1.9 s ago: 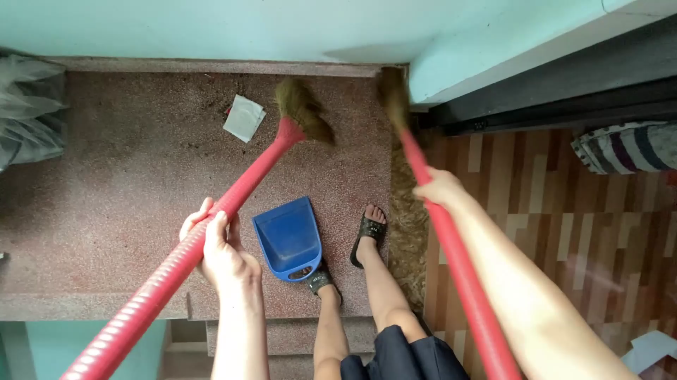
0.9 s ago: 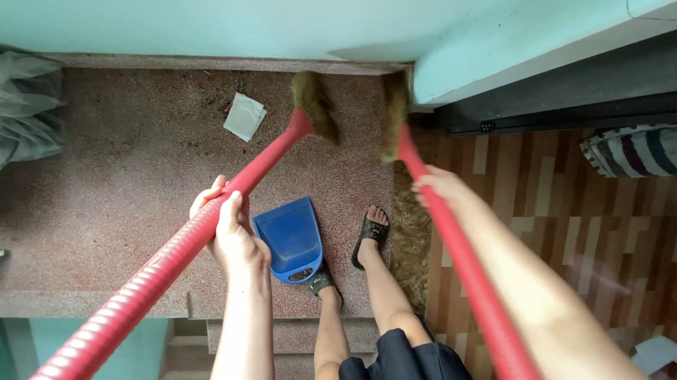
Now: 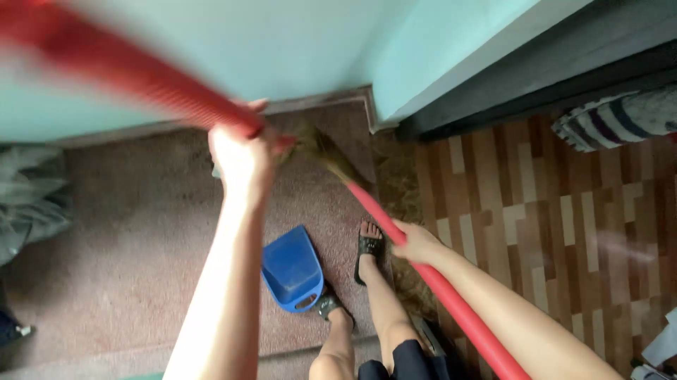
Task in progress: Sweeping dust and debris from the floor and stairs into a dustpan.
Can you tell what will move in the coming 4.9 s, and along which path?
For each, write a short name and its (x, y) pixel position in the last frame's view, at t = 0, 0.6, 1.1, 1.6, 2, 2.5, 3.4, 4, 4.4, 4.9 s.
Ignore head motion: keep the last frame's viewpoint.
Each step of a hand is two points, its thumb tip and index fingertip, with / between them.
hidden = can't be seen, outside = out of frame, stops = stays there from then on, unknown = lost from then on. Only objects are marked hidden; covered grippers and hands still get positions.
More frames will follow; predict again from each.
straw broom with red handle: (235, 118) (393, 32) (65, 262) (65, 262) (65, 262) (65, 262) (181, 171) (154, 163) (244, 112) (339, 61)
straw broom with red handle: (402, 241) (454, 225) (344, 264) (302, 216) (283, 222) (209, 261) (211, 216) (206, 242) (227, 268) (285, 234)
left hand: (261, 127)/(254, 100) (387, 60)/(364, 13) (301, 225)/(278, 213) (242, 263)/(227, 262) (244, 235)/(237, 237) (208, 248)/(220, 243) (204, 215)/(209, 210) (193, 242)/(200, 235) (211, 267)/(218, 258) (265, 232)/(268, 227)
right hand: (395, 251)/(388, 219) (444, 232)/(447, 200) (345, 283)/(338, 254) (310, 232)/(292, 201) (294, 237)/(277, 208) (178, 271)/(187, 263) (209, 163)/(207, 151) (215, 169)/(210, 148) (273, 111)/(282, 109) (359, 48)/(362, 33)

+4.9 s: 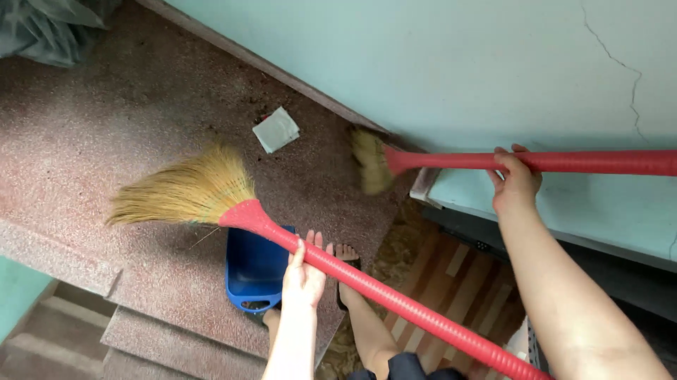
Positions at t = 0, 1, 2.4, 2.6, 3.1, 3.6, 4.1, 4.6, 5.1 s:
straw broom with red handle: (492, 161) (521, 194) hidden hidden hidden hidden hidden hidden hidden
straw broom with red handle: (312, 255) (328, 249) outside outside outside outside outside outside outside
left hand: (299, 244)/(296, 235) (319, 240)/(314, 232) outside outside outside outside outside outside outside
right hand: (499, 156)/(509, 146) (476, 161)/(467, 168) outside outside outside outside unknown

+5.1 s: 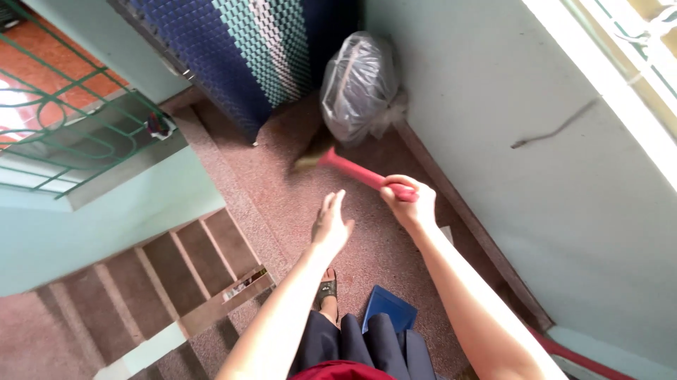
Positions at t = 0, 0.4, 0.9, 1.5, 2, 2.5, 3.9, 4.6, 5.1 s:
straw broom with red handle: (360, 173) (363, 243) (334, 186) (462, 212) (641, 134) (654, 96) (468, 120) (328, 143) (417, 200)
framed glass window pane: (656, 26) (656, 26) (656, 26) (656, 26) outside outside hidden hidden hidden
left hand: (350, 225)/(340, 190) (397, 254)/(395, 240) (332, 222)/(321, 184) (487, 208)/(501, 187) (653, 150)/(655, 124) (655, 103)/(662, 84) (468, 126)/(476, 111) (327, 215)/(317, 170) (421, 240)/(409, 197)
right hand: (382, 191)/(383, 183) (402, 260)/(402, 247) (349, 204)/(353, 192) (541, 222)/(542, 190) outside outside (480, 145)/(482, 93) (356, 175)/(355, 164) (447, 217)/(449, 211)

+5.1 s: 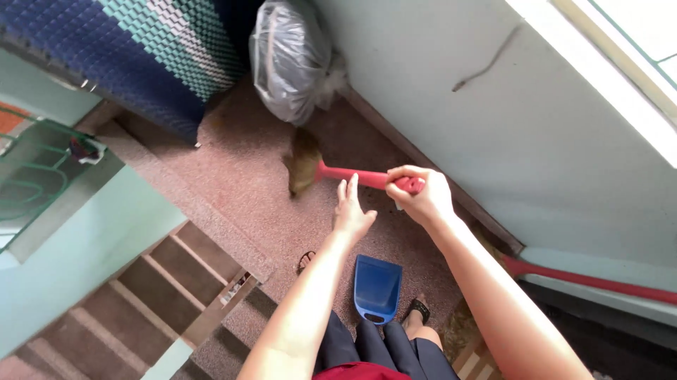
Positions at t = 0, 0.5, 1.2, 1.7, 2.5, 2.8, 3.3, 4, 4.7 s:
straw broom with red handle: (354, 176) (385, 162) (439, 225) (395, 328) (373, 325) (364, 297) (370, 274) (423, 217) (447, 198)
left hand: (373, 212)/(352, 171) (400, 183)/(396, 168) (446, 237)/(447, 235) (414, 331)/(408, 316) (386, 311)/(371, 293) (376, 287)/(365, 276) (406, 318)/(403, 295) (375, 247)/(373, 238) (413, 233)/(411, 227)
right hand: (388, 186)/(389, 180) (407, 207)/(410, 192) (467, 265)/(471, 256) outside/(448, 371) outside (421, 358)/(407, 346) (354, 272)/(357, 259) (430, 231)/(429, 209) (452, 206)/(445, 192)

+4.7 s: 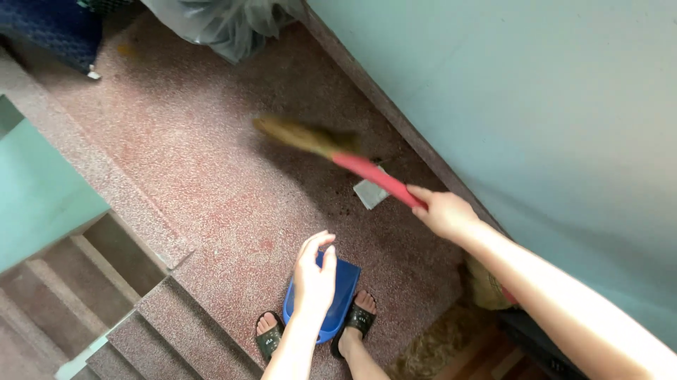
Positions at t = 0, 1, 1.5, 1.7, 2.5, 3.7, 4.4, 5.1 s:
straw broom with red handle: (407, 195) (420, 170) (410, 236) (370, 216) (369, 211) (335, 125) (311, 144) (291, 188)
left hand: (330, 249)/(329, 239) (315, 256)/(316, 247) (375, 257)/(365, 247) (360, 213)/(366, 214) (314, 190)/(315, 184) (263, 169)/(268, 165) (274, 172)/(278, 168) (274, 187)/(272, 181)
right hand: (412, 210)/(408, 185) (422, 183)/(421, 160) (420, 260)/(419, 238) (372, 237)/(360, 215) (370, 244)/(377, 210) (334, 129)/(335, 112) (308, 154)/(311, 135) (293, 198)/(292, 182)

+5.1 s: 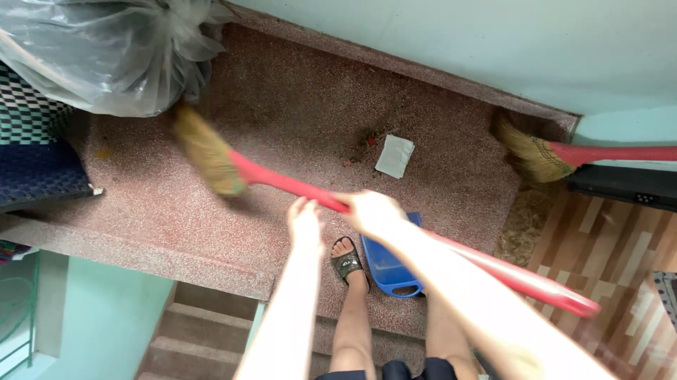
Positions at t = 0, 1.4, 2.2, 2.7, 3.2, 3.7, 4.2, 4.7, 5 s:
straw broom with red handle: (333, 202) (505, 172) (515, 197) (525, 166) (543, 193) (533, 220) (524, 212) (501, 213) (520, 227)
left hand: (313, 203)/(306, 197) (477, 197)/(464, 191) (456, 211)/(450, 204) (446, 217)/(440, 211) (463, 215)/(457, 208) (473, 221)/(468, 215) (447, 219)/(443, 213) (425, 220)/(423, 214) (420, 221)/(418, 215)
right hand: (342, 210)/(330, 195) (502, 181)/(499, 149) (524, 213)/(502, 182) (526, 170)/(514, 151) (548, 203)/(540, 177) (536, 232)/(531, 210) (522, 226)/(526, 200) (500, 224)/(507, 196) (519, 244)/(516, 212)

